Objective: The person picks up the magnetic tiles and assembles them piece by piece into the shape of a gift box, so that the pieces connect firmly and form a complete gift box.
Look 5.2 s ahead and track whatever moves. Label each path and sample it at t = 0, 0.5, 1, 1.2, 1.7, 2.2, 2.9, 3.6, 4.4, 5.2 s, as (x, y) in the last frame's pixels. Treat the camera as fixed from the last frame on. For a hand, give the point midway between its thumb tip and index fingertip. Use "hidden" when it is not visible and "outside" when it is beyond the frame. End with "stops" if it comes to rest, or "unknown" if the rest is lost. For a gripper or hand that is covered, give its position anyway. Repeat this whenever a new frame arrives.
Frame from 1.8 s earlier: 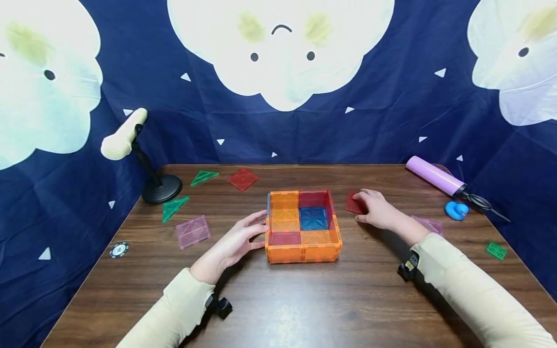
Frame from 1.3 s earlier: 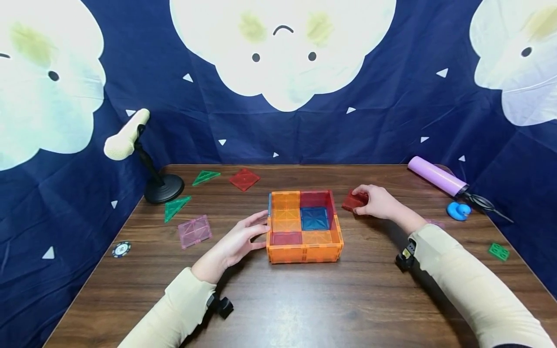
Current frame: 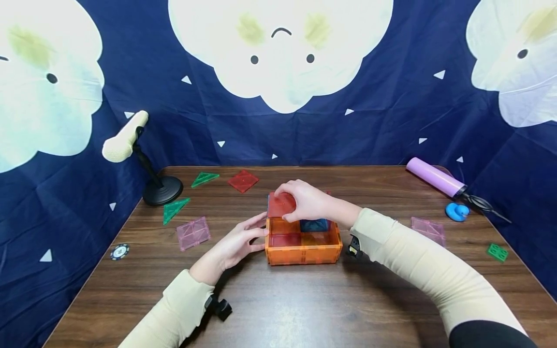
purple square magnetic tile: (428, 231) (428, 231) (428, 231) (428, 231) (428, 231) (400, 223) (391, 223) (330, 199) (316, 203) (316, 203)
left hand: (260, 222) (261, 222) (260, 222) (260, 222) (260, 222) (260, 222) (260, 222) (260, 222) (255, 223) (190, 233)
right hand: (271, 208) (273, 206) (320, 204) (355, 219) (412, 244) (389, 237) (381, 225) (319, 204) (307, 202) (319, 195)

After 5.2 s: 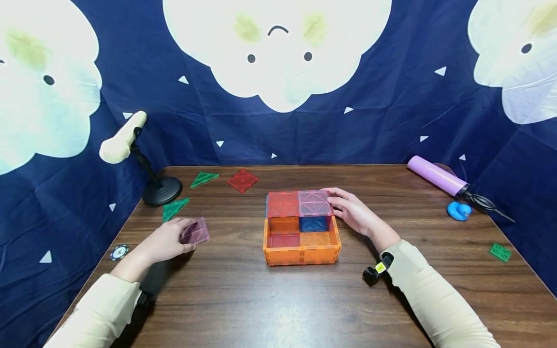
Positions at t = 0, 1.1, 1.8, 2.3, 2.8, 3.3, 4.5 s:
purple square magnetic tile: (194, 232) (265, 227) (284, 231) stops
red square magnetic tile: (243, 181) (243, 181) (243, 181) (243, 181) (245, 180) (242, 192) (305, 214)
left hand: (188, 234) (259, 231) (280, 238) (260, 200) (236, 189) (234, 196) (297, 219)

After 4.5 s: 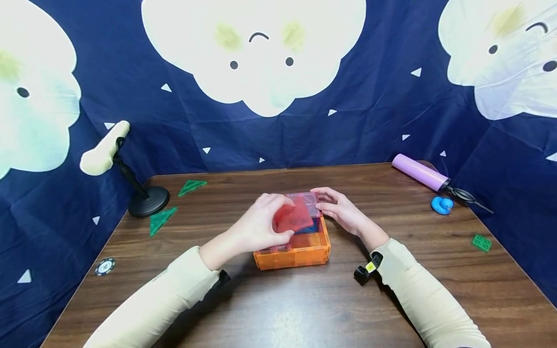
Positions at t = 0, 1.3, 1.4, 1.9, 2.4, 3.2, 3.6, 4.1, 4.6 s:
red square magnetic tile: (272, 207) (272, 207) (272, 207) (269, 211) (273, 223) (279, 230) (281, 230) stops
purple square magnetic tile: (306, 203) (306, 203) (303, 204) (297, 202) (284, 198) stops
purple square magnetic tile: (275, 245) (275, 245) (272, 236) (276, 238) (303, 234) (313, 232) (316, 228) stops
red square magnetic tile: (293, 216) (307, 232) (308, 232) (310, 227) (313, 207) (314, 204) (312, 201) stops
orange magnetic tile box: (292, 233) (292, 233) (290, 232) (291, 230) (293, 228) (297, 229) (299, 228) stops
green triangular magnetic tile: (160, 219) (160, 219) (160, 219) (160, 219) (160, 219) (160, 219) (160, 219) (160, 219) (176, 216)
left hand: (285, 221) (254, 197) (255, 201) (250, 208) (248, 231) (256, 223) (260, 226) (197, 209) (173, 229)
right hand: (307, 200) (314, 223) (314, 227) (317, 224) (323, 204) (321, 230) stops

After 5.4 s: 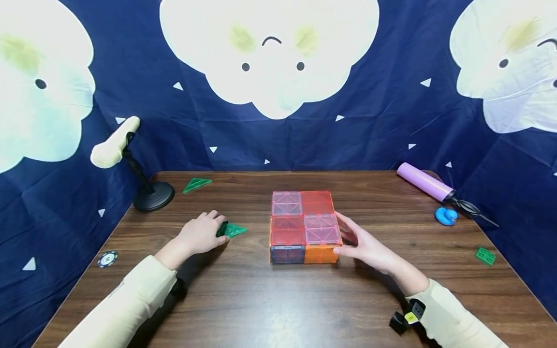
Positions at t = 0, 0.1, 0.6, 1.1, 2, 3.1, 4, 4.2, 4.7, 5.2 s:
green triangular magnetic tile: (231, 230) (232, 229) (231, 232) (252, 204) (291, 209) stops
green triangular magnetic tile: (196, 183) (196, 183) (196, 183) (196, 183) (196, 183) (201, 182) (237, 225) (236, 228) (235, 225) (239, 208)
left hand: (219, 230) (220, 230) (220, 231) (238, 206) (279, 208) (198, 189) (232, 238) (230, 231) (224, 226) (228, 205)

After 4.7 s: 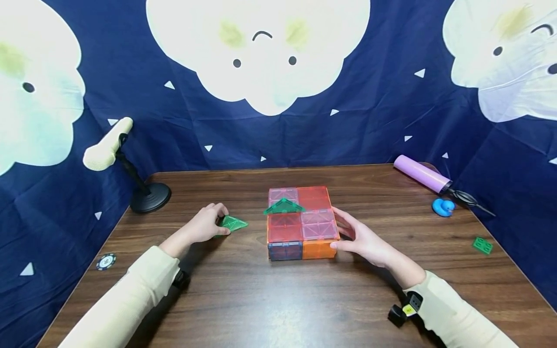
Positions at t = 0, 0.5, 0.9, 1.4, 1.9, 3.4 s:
green triangular magnetic tile: (231, 223) (235, 206) (274, 180) (315, 189) (317, 200) (315, 203)
left hand: (221, 225) (224, 203) (259, 178) (302, 186) (305, 198) (251, 206)

